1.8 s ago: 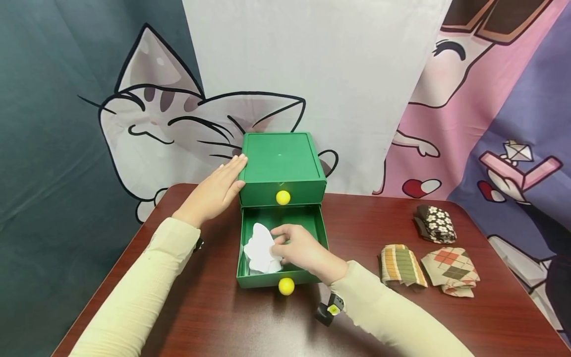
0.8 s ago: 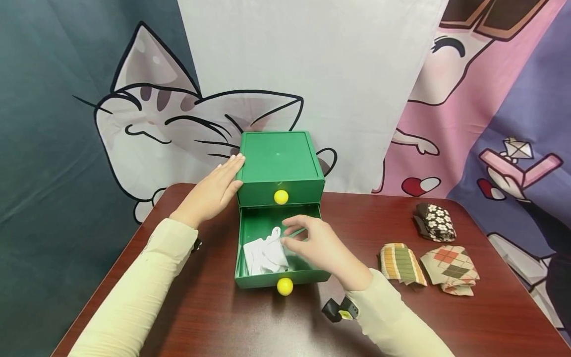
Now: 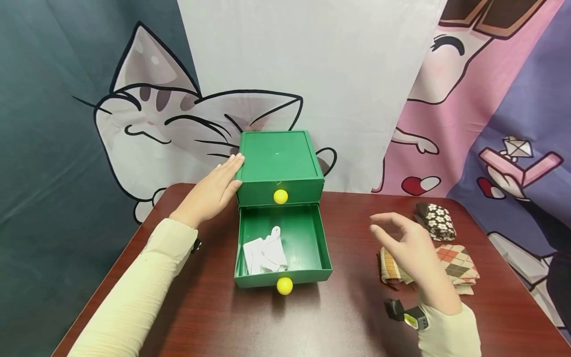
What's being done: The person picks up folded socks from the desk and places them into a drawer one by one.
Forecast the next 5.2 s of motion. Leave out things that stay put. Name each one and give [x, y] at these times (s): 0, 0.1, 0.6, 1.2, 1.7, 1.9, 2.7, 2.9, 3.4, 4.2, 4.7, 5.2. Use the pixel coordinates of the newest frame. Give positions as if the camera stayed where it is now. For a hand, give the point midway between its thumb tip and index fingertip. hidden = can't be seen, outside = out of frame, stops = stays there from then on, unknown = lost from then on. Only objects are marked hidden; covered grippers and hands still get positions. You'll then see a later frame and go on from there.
green and orange striped socks: [390, 268] [390, 268] [390, 268] [400, 262] [398, 261] [396, 260] [390, 249] [389, 243] [379, 232] [331, 228] [301, 230] [291, 238]
right hand: [370, 225] [380, 226] [403, 236] [408, 261] [402, 263] [401, 261] [396, 246] [394, 240] [387, 227] [339, 221] [308, 223] [295, 231]

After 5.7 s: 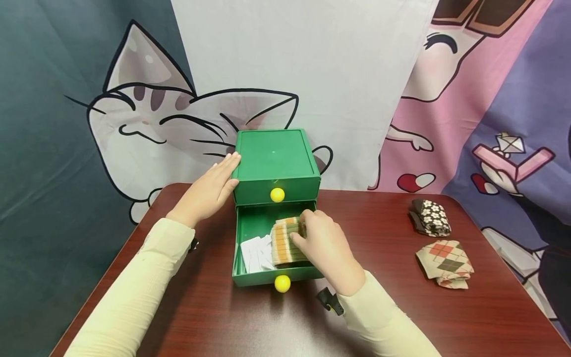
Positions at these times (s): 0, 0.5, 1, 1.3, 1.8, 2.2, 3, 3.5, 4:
green and orange striped socks: [288, 242] [300, 240] stops
green drawer with yellow knob: [282, 277] [282, 277] [282, 277] [282, 277] [282, 277] [282, 277] [282, 276] [281, 271] [278, 250]
right hand: [297, 232] [312, 220] [357, 201] [386, 198] [368, 217] [331, 254] [281, 298] [279, 294] [275, 269]

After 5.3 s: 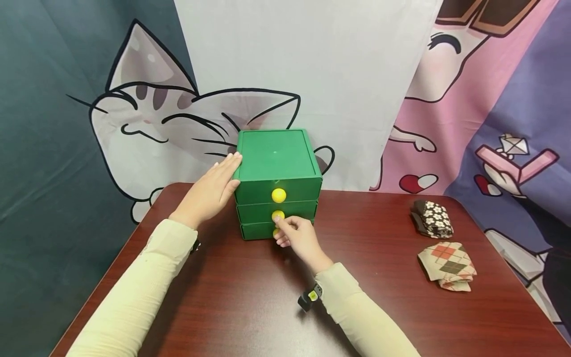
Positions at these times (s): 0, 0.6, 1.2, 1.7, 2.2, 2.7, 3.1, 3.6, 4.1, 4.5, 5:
green drawer with yellow knob: [270, 231] [277, 232] [278, 232] [278, 241] [279, 271] [282, 285] stops
right hand: [274, 224] [280, 234] [275, 240] [276, 255] [280, 289] [282, 304] [283, 307] [301, 289] [356, 226] [401, 202] [435, 205]

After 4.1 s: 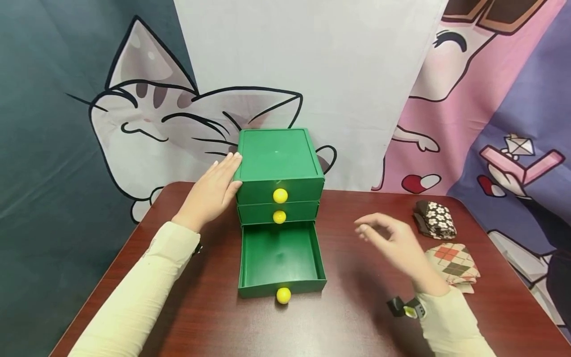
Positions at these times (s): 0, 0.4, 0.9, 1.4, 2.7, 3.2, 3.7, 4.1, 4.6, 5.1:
dark brown floral socks: [435, 219] [435, 219] [435, 219] [430, 218] [406, 213] [397, 213] [377, 213] [354, 218] [317, 230] [282, 243]
right hand: [359, 227] [404, 203] [438, 206] [447, 221] [413, 211] [403, 212] [383, 213] [360, 217] [323, 226] [287, 242]

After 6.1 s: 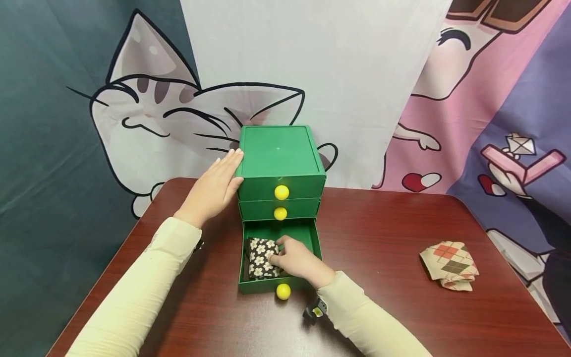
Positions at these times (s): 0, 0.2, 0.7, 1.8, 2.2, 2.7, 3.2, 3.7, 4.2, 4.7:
beige argyle socks: [451, 264] [451, 264] [451, 264] [451, 264] [451, 264] [453, 261] [451, 257] [448, 247] [437, 234] [402, 226]
right hand: [271, 252] [270, 254] [278, 245] [424, 221] [450, 234] [449, 260] [443, 263] [444, 251] [429, 232] [395, 224]

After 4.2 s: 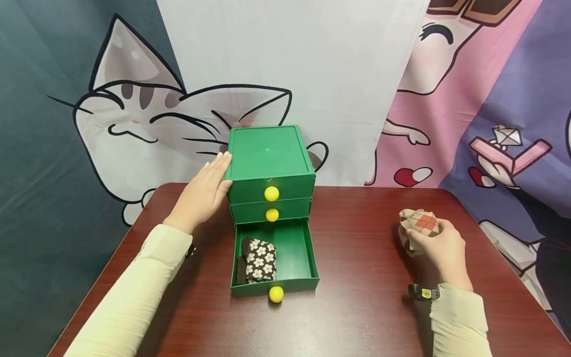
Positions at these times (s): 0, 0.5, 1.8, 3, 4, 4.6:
beige argyle socks: [418, 227] [384, 221] [313, 226] [284, 251] [285, 256] [288, 256]
right hand: [421, 227] [387, 220] [313, 225] [290, 250] [290, 240] [298, 250]

